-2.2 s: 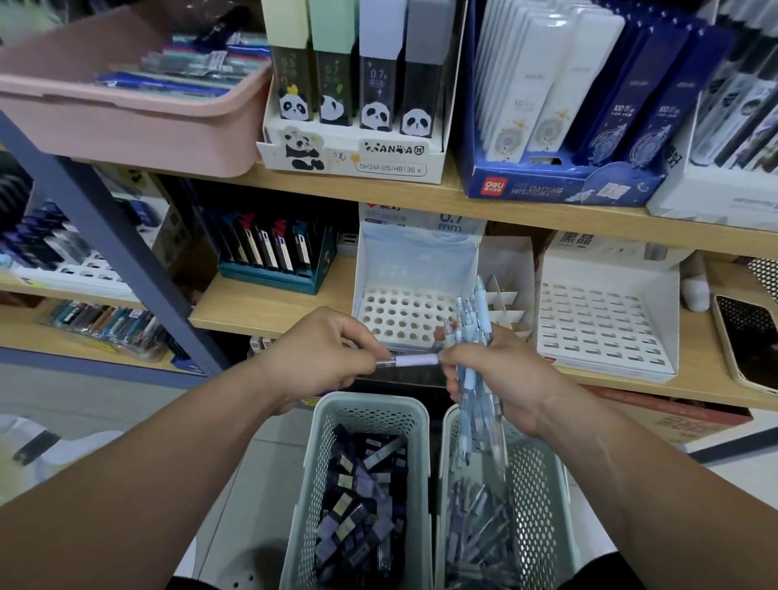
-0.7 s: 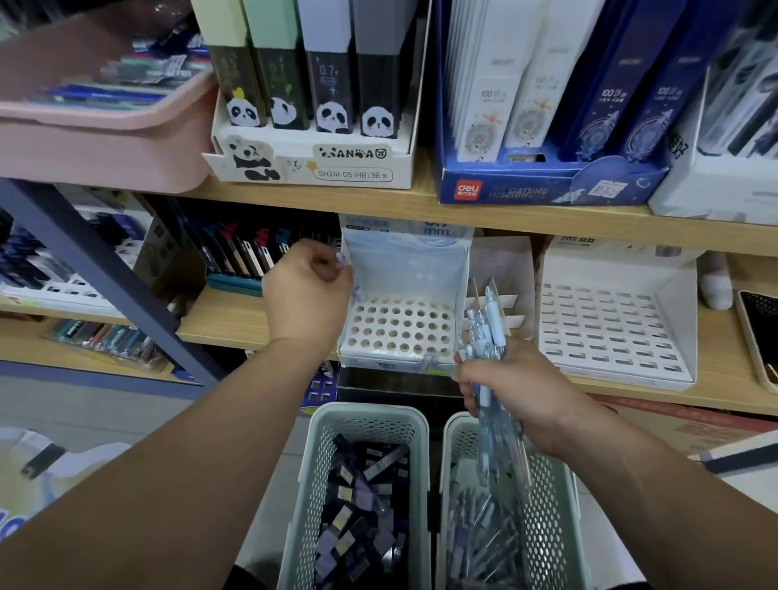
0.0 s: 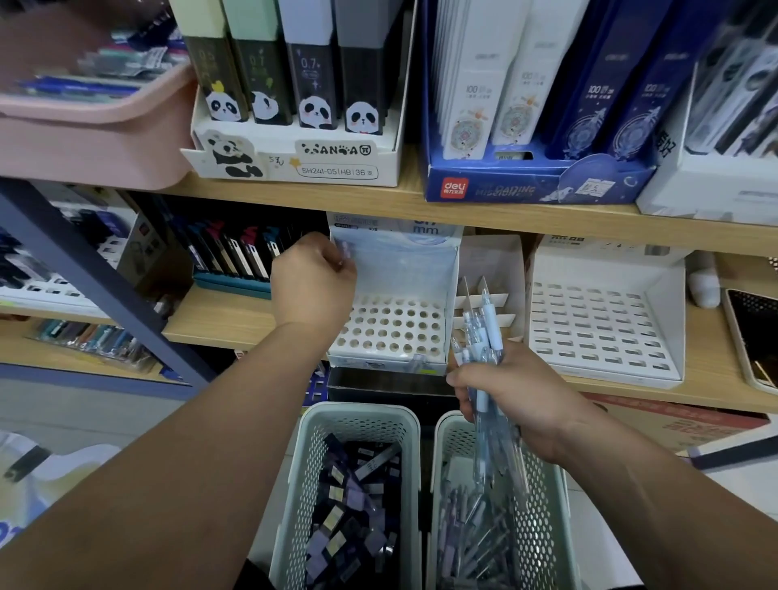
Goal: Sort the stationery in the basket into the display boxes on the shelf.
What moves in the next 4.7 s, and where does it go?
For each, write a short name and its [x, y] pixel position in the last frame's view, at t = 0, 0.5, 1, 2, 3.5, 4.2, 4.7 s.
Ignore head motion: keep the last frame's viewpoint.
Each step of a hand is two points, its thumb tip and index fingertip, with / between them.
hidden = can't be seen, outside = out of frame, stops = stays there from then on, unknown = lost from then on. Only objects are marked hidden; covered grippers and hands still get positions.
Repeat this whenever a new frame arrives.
bunch of pastel mechanical pencils: [490, 392] [495, 388] [474, 393] [497, 374] [497, 377] [509, 378] [507, 378]
lilac mechanical pencil: [345, 253] [346, 261] [347, 270] stops
white-grip clear mechanical pencil: hidden hidden hidden [430, 376] [346, 280] [356, 258] [361, 271]
left hand: [342, 248]/[339, 265] [362, 256]/[349, 266] [442, 345]/[441, 348] [415, 416]/[430, 368] [337, 255]/[339, 262] [357, 266]/[356, 234] [471, 366]/[474, 385]
right hand: [447, 380]/[460, 380] [461, 361]/[466, 363] [432, 375]/[419, 370] [456, 348]/[466, 340] [456, 365]/[467, 353] [467, 363]/[475, 355] [473, 340]/[474, 345]

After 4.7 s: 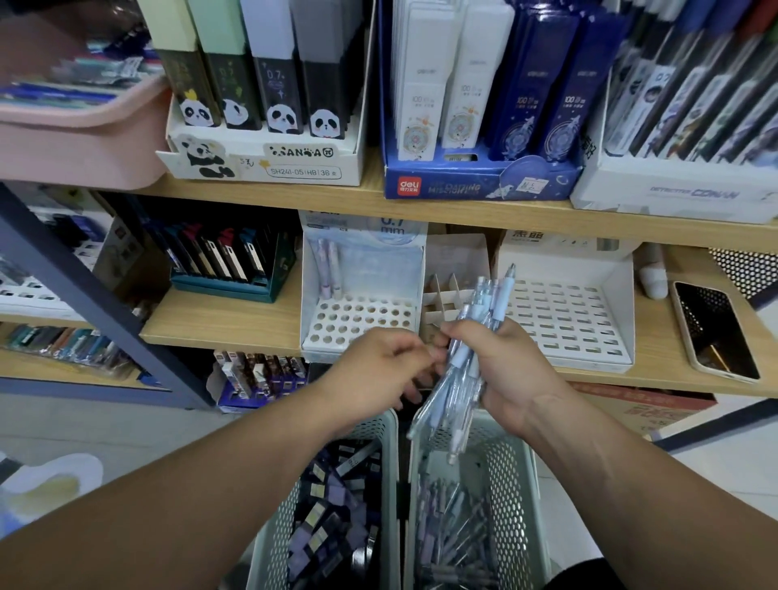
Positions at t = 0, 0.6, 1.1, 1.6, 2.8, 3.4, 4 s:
bunch of pastel mechanical pencils: [470, 362] [463, 368] [470, 368] [462, 372] [478, 371] [485, 368] [487, 368]
periwinkle mechanical pencil: hidden [424, 370] [424, 361] [411, 384] [330, 265] [341, 269] [345, 266]
light blue mechanical pencil: [440, 392] [427, 397] [425, 389] [430, 410] [452, 408] [459, 406] [458, 406]
left hand: [437, 353]/[441, 370] [439, 379]/[436, 380] [428, 373]/[431, 372] [416, 378]/[434, 310] [333, 251]/[321, 258] [341, 262]/[333, 249] [339, 260]/[332, 230]
right hand: [439, 329]/[440, 333] [426, 325]/[428, 325] [431, 324]/[433, 328] [409, 344]/[434, 328] [437, 347]/[445, 340] [439, 347]/[454, 339] [444, 346]/[451, 338]

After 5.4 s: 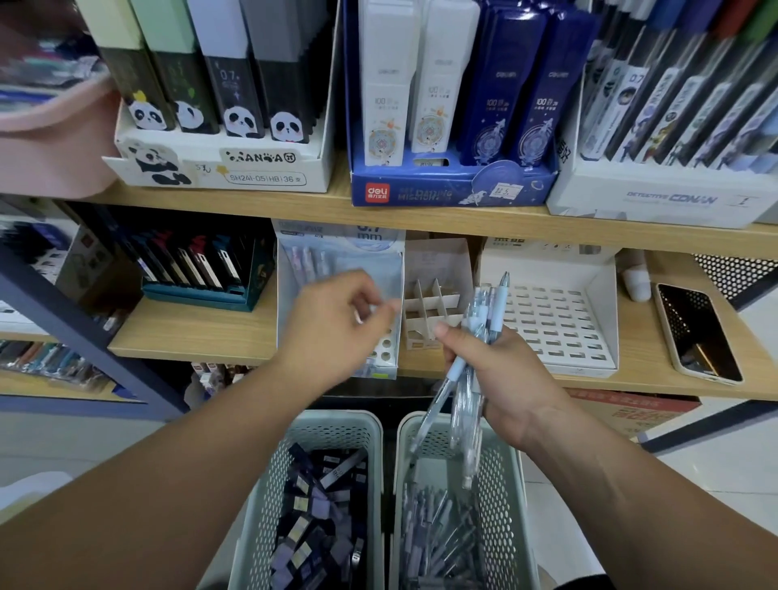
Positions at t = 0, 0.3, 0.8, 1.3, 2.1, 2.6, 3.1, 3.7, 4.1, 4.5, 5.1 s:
bunch of pastel mechanical pencils: [474, 375] [476, 372] [475, 371] [465, 378] [489, 374] [488, 377] [472, 374] [466, 374] [454, 379] [447, 385] [461, 377]
light blue mechanical pencil: [438, 404] [442, 399] [401, 344] [373, 323] [317, 257] [336, 271] [336, 278] stops
white-grip clear mechanical pencil: hidden hidden hidden hidden hidden hidden hidden [407, 364] [367, 343] [308, 296] [292, 288]
left hand: [395, 302]/[380, 311] [446, 418]/[439, 404] [380, 347]/[375, 345] [334, 304]/[324, 288] [324, 268]/[319, 248] [333, 281]/[331, 248] [453, 404]/[444, 407] [405, 375]/[410, 375] [343, 329]/[347, 327] [288, 280]/[283, 278] [290, 274]/[279, 265]
right hand: [432, 326]/[443, 342] [438, 312]/[446, 330] [430, 319]/[444, 320] [414, 338]/[426, 335] [442, 334]/[455, 335] [443, 334]/[450, 345] [436, 315]/[441, 330] [437, 306]/[437, 330] [407, 341]/[417, 342] [402, 352]/[416, 351] [418, 347]/[429, 347]

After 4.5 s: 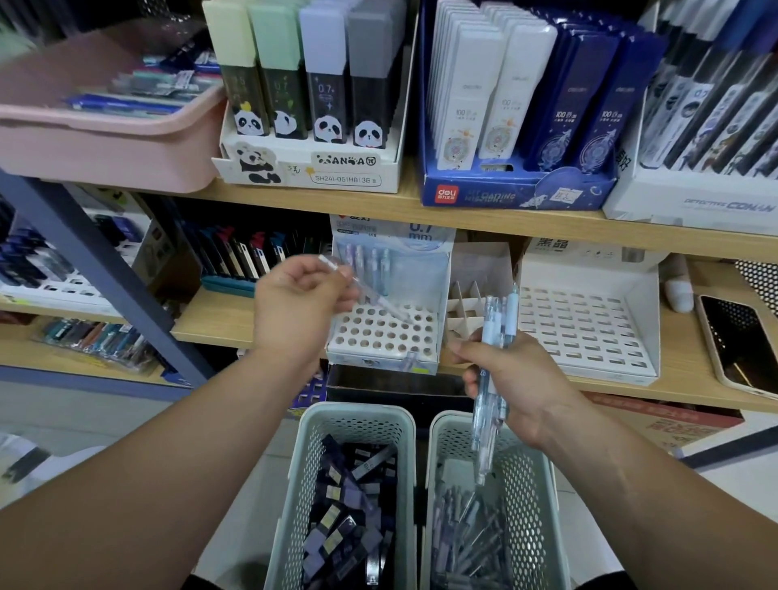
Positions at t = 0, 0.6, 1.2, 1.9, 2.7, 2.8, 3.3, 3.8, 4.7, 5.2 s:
bunch of pastel mechanical pencils: [492, 380] [506, 374] [514, 372] [477, 392] [476, 375] [478, 375] [506, 361] [493, 368] [523, 367] [527, 369]
white-grip clear mechanical pencil: [366, 290] [349, 282] [358, 271] [351, 285] stops
light blue mechanical pencil: hidden hidden hidden [466, 359] [396, 319] [395, 317] [418, 376] [406, 368] [378, 267] [383, 273]
left hand: [346, 274]/[341, 272] [345, 270]/[336, 261] [353, 273]/[349, 261] [464, 345]/[454, 350] [371, 293]/[380, 293] [366, 292]/[375, 287] [411, 361]/[414, 358] [418, 349]/[415, 346] [380, 279]/[371, 251] [392, 281]/[380, 249]
right hand: [449, 347]/[462, 347] [464, 343]/[474, 344] [471, 340]/[481, 343] [420, 370]/[431, 365] [427, 348]/[446, 351] [429, 346]/[448, 346] [460, 340]/[471, 327] [446, 344]/[458, 335] [480, 343]/[486, 337] [485, 343]/[488, 338]

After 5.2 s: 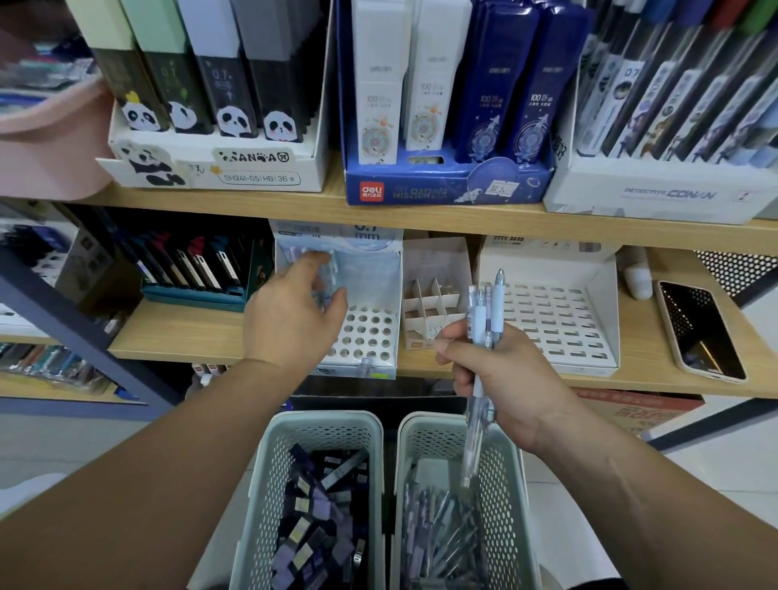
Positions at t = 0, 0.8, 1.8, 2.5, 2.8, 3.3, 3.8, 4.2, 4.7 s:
bunch of pastel mechanical pencils: [481, 371] [430, 397] [433, 396] [444, 390] [444, 388] [460, 383] [462, 385] [456, 381] [446, 385]
light blue mechanical pencil: [326, 277] [302, 289] stops
periwinkle mechanical pencil: hidden [403, 358] [360, 343] [294, 300] [292, 293] [299, 281] [311, 286] [315, 277] hidden
left hand: [340, 284]/[325, 251] [400, 335]/[402, 356] [326, 308]/[345, 302] [269, 274]/[274, 261] [270, 265]/[276, 252] [274, 255]/[276, 225] [293, 274]/[296, 243] [311, 287]/[309, 250] [334, 290]/[333, 271]
right hand: [438, 346]/[442, 340] [384, 376]/[381, 375] [386, 365]/[384, 362] [400, 351]/[400, 355] [401, 351]/[400, 354] [417, 348]/[412, 352] [421, 350]/[416, 351] [420, 348]/[408, 342] [407, 370]/[395, 359]

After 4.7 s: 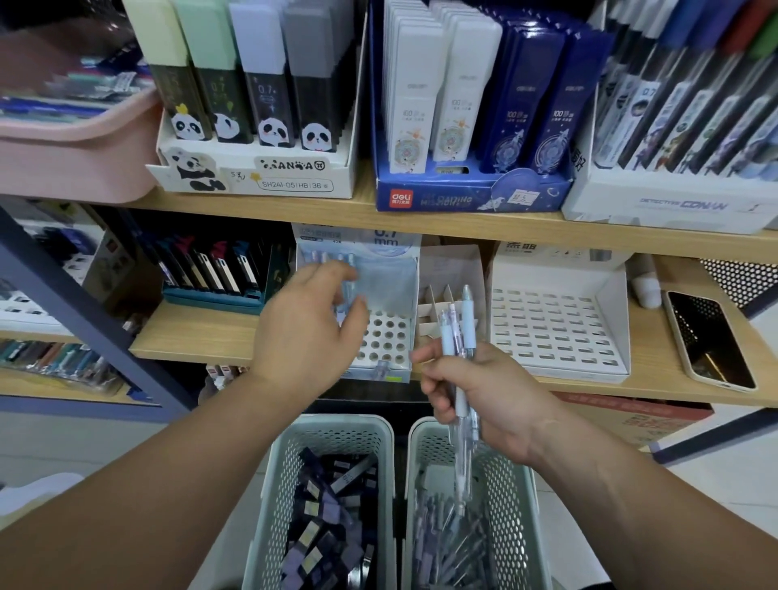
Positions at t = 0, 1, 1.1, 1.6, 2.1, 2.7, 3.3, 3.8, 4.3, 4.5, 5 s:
bunch of pastel mechanical pencils: [463, 387] [439, 391] [448, 386] [447, 382] [447, 382] [485, 375] [488, 375] [481, 375] [490, 358] [492, 353] [498, 354]
light blue mechanical pencil: hidden [362, 333] [376, 336] [369, 408] [362, 414] [328, 295] [343, 303] [350, 303] [348, 289] [351, 304] [351, 304]
white-grip clear mechanical pencil: hidden hidden hidden hidden hidden hidden hidden hidden [458, 410] [446, 398] [409, 356]
left hand: [356, 293]/[355, 275] [330, 312]/[345, 309] [330, 314]/[345, 314] [386, 403]/[394, 369] [380, 382]/[391, 365] [320, 288]/[311, 275] [339, 304]/[332, 288] [344, 304]/[343, 298] [354, 297]/[332, 297] [452, 380]/[428, 388] [392, 370]/[395, 368]
right hand: [424, 372]/[413, 361] [394, 356]/[395, 363] [405, 349]/[404, 353] [388, 361]/[407, 341] [390, 356]/[401, 353] [437, 343]/[440, 346] [440, 347]/[441, 347] [434, 353]/[434, 354] [457, 314]/[464, 338] [469, 295]/[466, 329] [445, 314]/[473, 327]

